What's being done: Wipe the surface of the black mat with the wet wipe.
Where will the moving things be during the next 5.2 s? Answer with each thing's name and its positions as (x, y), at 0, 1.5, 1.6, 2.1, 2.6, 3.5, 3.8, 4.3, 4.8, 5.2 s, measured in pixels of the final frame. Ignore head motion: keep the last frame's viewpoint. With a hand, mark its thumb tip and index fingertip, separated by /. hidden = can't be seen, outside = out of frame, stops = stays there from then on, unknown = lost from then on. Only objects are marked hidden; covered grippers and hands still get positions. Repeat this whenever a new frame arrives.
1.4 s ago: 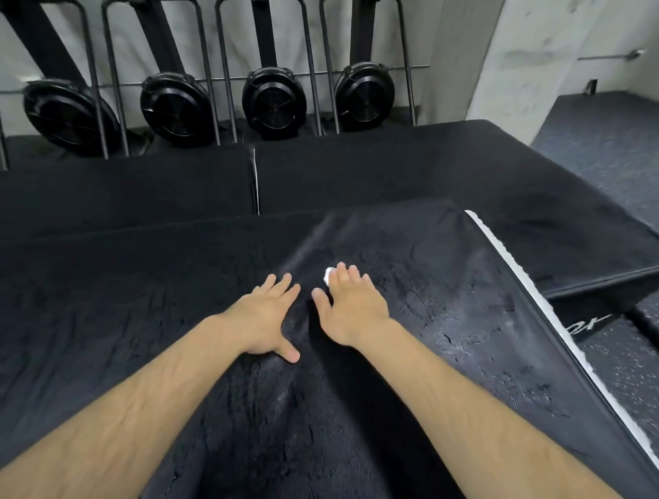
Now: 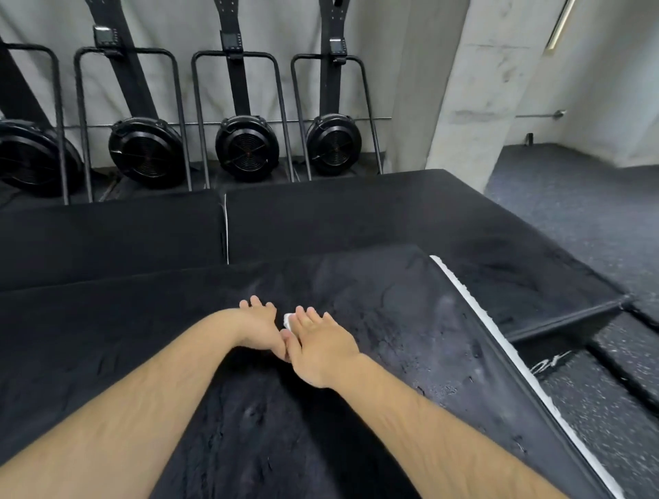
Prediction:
white wet wipe: (288, 321) (309, 261) (314, 275) (312, 339) (296, 317) (324, 313) (315, 351) (329, 348) (318, 393) (341, 379)
left hand: (286, 359)/(267, 300) (302, 369)/(278, 298) (302, 368)/(278, 298) (307, 375)/(298, 319) (301, 393)/(292, 316) (304, 389)/(292, 317) (304, 384)/(291, 320) (298, 384)/(300, 344) stops
right hand: (287, 334)/(290, 316) (309, 274)/(312, 258) (313, 287)/(317, 270) (315, 357)/(316, 327) (298, 333)/(302, 310) (330, 325)/(329, 305) (324, 364)/(321, 342) (326, 366)/(331, 339) (332, 414)/(325, 377) (351, 398)/(343, 368)

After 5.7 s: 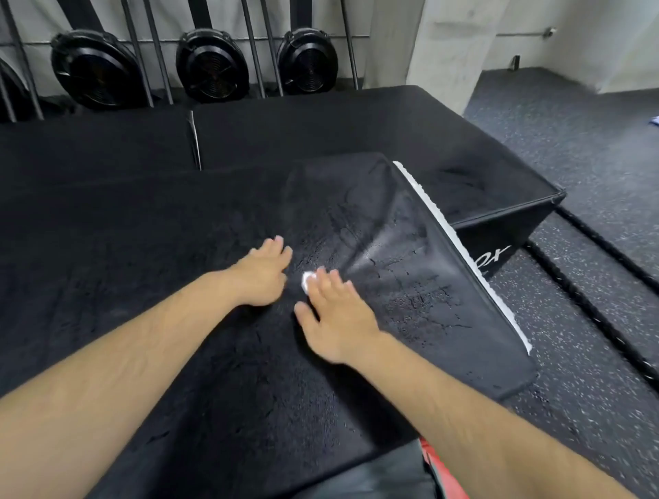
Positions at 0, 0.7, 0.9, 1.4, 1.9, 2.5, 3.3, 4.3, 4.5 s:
white wet wipe: (308, 281) (316, 315) (345, 284) (336, 357) (357, 381) (360, 429) (388, 408) (407, 359) (383, 364)
left hand: (284, 272)/(287, 245) (303, 300)/(307, 269) (303, 298)/(308, 268) (332, 355)/(338, 314) (332, 359)/(338, 319) (331, 357)/(339, 318) (328, 360)/(336, 321) (368, 368)/(388, 350) (368, 355)/(380, 333)
right hand: (301, 305)/(311, 273) (320, 340)/(320, 307) (343, 299)/(350, 277) (345, 393)/(337, 346) (365, 421)/(357, 375) (376, 471)/(361, 418) (403, 445)/(398, 403) (418, 367)/(415, 379) (393, 378)/(391, 390)

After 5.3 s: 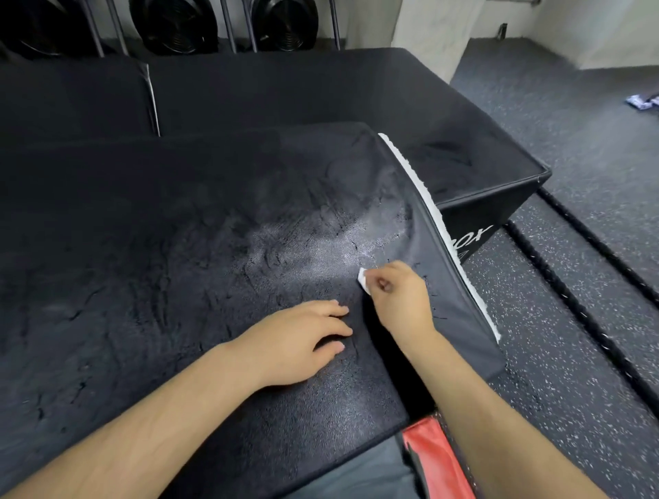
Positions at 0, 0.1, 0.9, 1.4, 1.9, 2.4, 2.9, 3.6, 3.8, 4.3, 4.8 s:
white wet wipe: (364, 279) (350, 289) (328, 227) (301, 211) (315, 174) (291, 164) (280, 158) (271, 149) (264, 159) (264, 135) (260, 126)
black mat with white edge strip: (170, 273) (170, 273) (170, 273) (170, 273) (170, 273) (170, 273) (170, 273) (170, 273) (170, 273) (170, 273) (176, 247)
left hand: (346, 341)/(360, 323) (339, 322)/(348, 301) (329, 312)/(325, 266) (327, 312)/(324, 266) (288, 244)/(287, 209) (289, 245)/(288, 211) (290, 241)/(289, 208) (290, 242)/(290, 210) (288, 226)/(286, 214) (235, 141)/(231, 133) (248, 120)/(242, 143)
right hand: (369, 276)/(369, 288) (355, 288)/(355, 300) (337, 229)/(332, 240) (317, 218)/(314, 229) (332, 183)/(329, 182) (310, 178)/(306, 168) (293, 160)/(297, 166) (292, 155)/(290, 159) (285, 160)/(283, 150) (273, 134)/(259, 127) (258, 129)/(266, 135)

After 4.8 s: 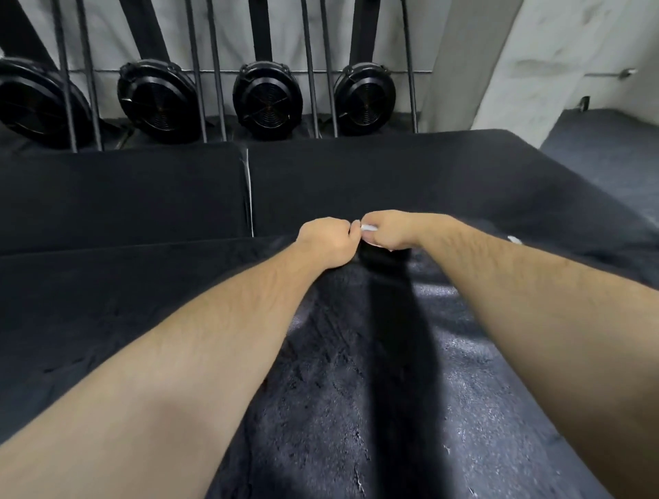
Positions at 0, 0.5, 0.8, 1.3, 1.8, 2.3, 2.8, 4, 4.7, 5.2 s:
white wet wipe: (369, 227) (289, 228) (205, 230) hidden hidden hidden hidden hidden hidden hidden
black mat with white edge strip: (252, 365) (208, 368) (143, 382) (165, 407) (178, 401) stops
left hand: (355, 220)/(341, 242) (278, 222)/(267, 248) (199, 228)/(191, 254) (278, 256)/(275, 246) (333, 278)/(317, 247) (341, 267)/(331, 240) (328, 268)/(324, 237) (354, 325)/(353, 288) (349, 325)/(355, 287) (369, 363)/(374, 323)
right hand: (366, 231)/(374, 239) (283, 230)/(287, 239) (214, 237)/(215, 229) (295, 248)/(297, 259) (349, 247)/(350, 235) (349, 260)/(347, 241) (347, 259)/(348, 238) (390, 332)/(385, 297) (416, 364)/(414, 321) (422, 472)/(411, 402)

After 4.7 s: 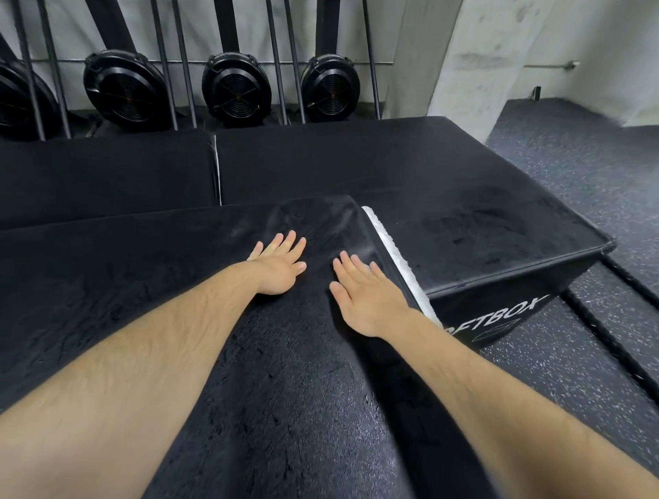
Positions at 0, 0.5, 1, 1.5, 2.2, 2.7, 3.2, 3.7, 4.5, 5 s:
left hand: (295, 264)/(300, 237) (306, 285)/(312, 260) (299, 288)/(309, 259) (328, 328)/(328, 289) (372, 400)/(376, 348) (373, 401)/(379, 351) (370, 401)/(378, 351) (356, 398)/(374, 359) (363, 354)/(358, 292) (363, 353)/(359, 291)
right hand: (338, 282)/(341, 256) (333, 341)/(332, 304) (335, 352)/(341, 315) (374, 398)/(371, 357) outside/(421, 432) outside (444, 441)/(434, 397) (419, 401)/(415, 360) (361, 348)/(377, 308) (401, 336)/(387, 324)

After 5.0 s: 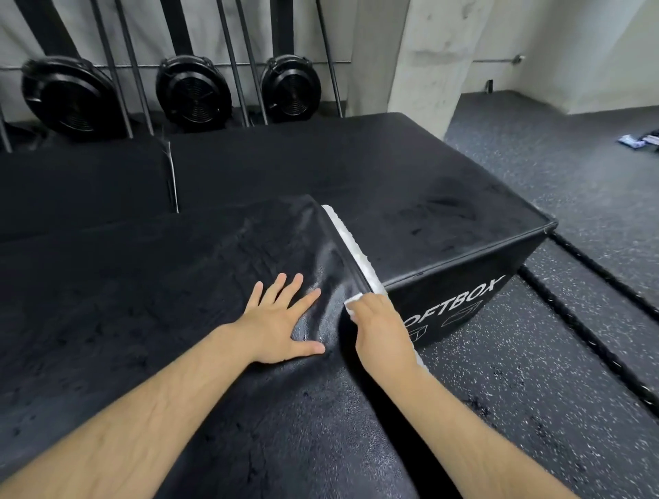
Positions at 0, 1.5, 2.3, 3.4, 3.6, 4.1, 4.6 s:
white wet wipe: (352, 303) (299, 205) (248, 224) (201, 162) outside outside (267, 249)
black mat with white edge strip: (134, 340) (134, 340) (134, 340) (59, 311) outside hidden outside
left hand: (324, 346)/(318, 287) (325, 346)/(319, 285) (212, 284)/(229, 258) (130, 214)/(99, 156) outside unknown
right hand: (362, 325)/(347, 315) (307, 205)/(300, 206) (245, 222)/(238, 222) (186, 167)/(198, 148) outside outside (289, 248)/(285, 236)

